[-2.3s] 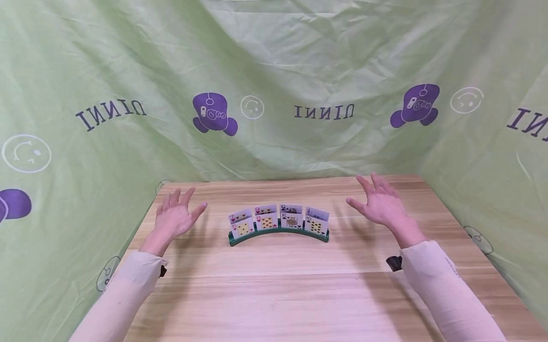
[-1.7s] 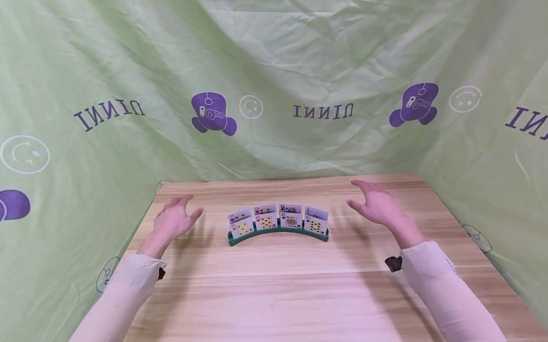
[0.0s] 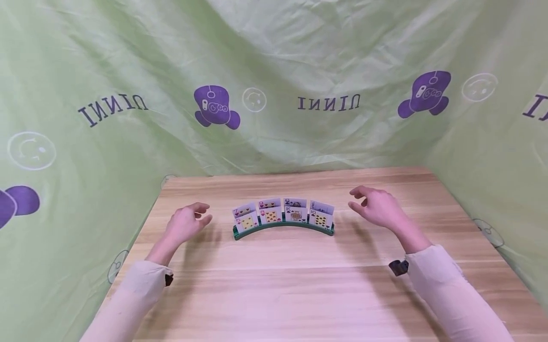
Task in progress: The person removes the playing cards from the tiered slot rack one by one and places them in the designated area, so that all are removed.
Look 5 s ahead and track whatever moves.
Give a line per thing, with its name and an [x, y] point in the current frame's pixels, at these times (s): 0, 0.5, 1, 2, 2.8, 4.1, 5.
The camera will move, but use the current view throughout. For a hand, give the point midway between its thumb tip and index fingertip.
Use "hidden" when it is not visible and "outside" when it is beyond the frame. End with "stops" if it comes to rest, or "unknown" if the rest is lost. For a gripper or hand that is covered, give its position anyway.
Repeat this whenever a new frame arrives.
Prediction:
left hand: [208, 212] [212, 215] [216, 221] [223, 228] [229, 232] stops
right hand: [351, 200] [351, 201] [348, 205] [345, 213] [341, 218] [334, 220] [335, 218]

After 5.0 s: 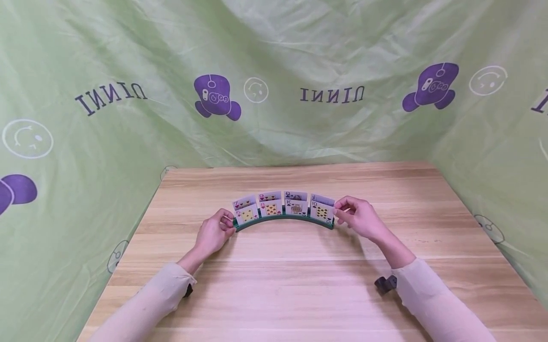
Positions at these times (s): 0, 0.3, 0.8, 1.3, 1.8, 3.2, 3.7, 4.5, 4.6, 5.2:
ten of spades playing card: [322, 213] [326, 217] [334, 222] [345, 223] [354, 219] [346, 203] [345, 204] [339, 207] stops
right hand: [335, 212] [339, 210] [344, 211] [353, 209] [361, 203] [355, 190] [355, 192] stops

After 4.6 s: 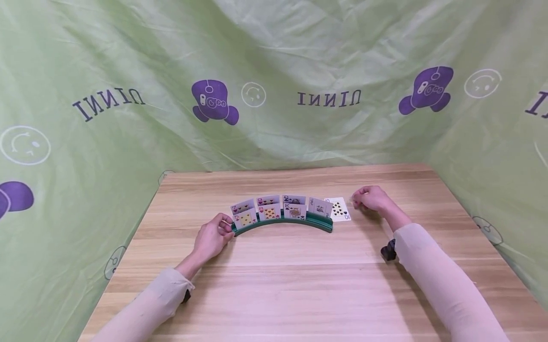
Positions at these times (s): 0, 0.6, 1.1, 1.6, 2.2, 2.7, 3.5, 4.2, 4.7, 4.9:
joker playing card: [319, 208] [319, 208] [319, 208] [319, 208] [319, 208] [319, 208] [319, 208] [325, 204] [331, 202] [334, 201]
right hand: [355, 199] [354, 198] [352, 197] [350, 198] [344, 202] [337, 207] [332, 207] [338, 198] [343, 192] [346, 190]

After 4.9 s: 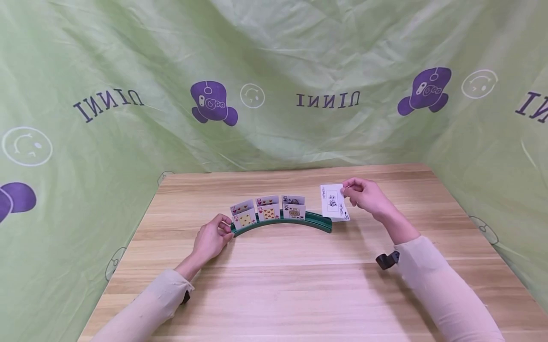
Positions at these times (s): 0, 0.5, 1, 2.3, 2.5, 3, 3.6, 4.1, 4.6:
joker playing card: [333, 201] [340, 199] [349, 198] [355, 206] stops
right hand: [344, 191] [351, 186] [358, 186] [363, 194] [364, 195] [365, 195] [358, 194] [349, 193] [341, 196]

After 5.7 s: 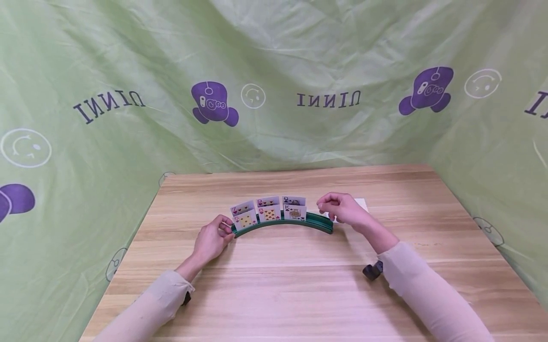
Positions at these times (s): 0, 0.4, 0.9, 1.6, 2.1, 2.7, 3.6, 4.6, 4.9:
king of spades playing card: [295, 214] [295, 214] [295, 214] [295, 213] [300, 212] [315, 220] [336, 205] [358, 199] [366, 199]
right hand: [320, 206] [314, 208] [308, 208] [305, 211] [312, 208] [322, 206] [345, 192] [368, 186] [375, 186]

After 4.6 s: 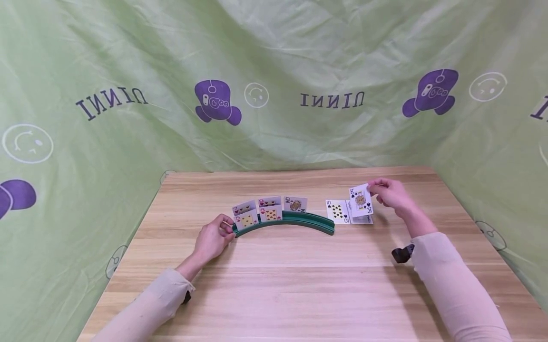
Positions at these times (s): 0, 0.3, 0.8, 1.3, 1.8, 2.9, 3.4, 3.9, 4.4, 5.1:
king of spades playing card: [360, 200] [368, 201] [376, 204] [380, 207] [380, 209] stops
right hand: [370, 188] [377, 188] [385, 190] [388, 194] [390, 198] [374, 196] [360, 195] [346, 197] [335, 199] [318, 202]

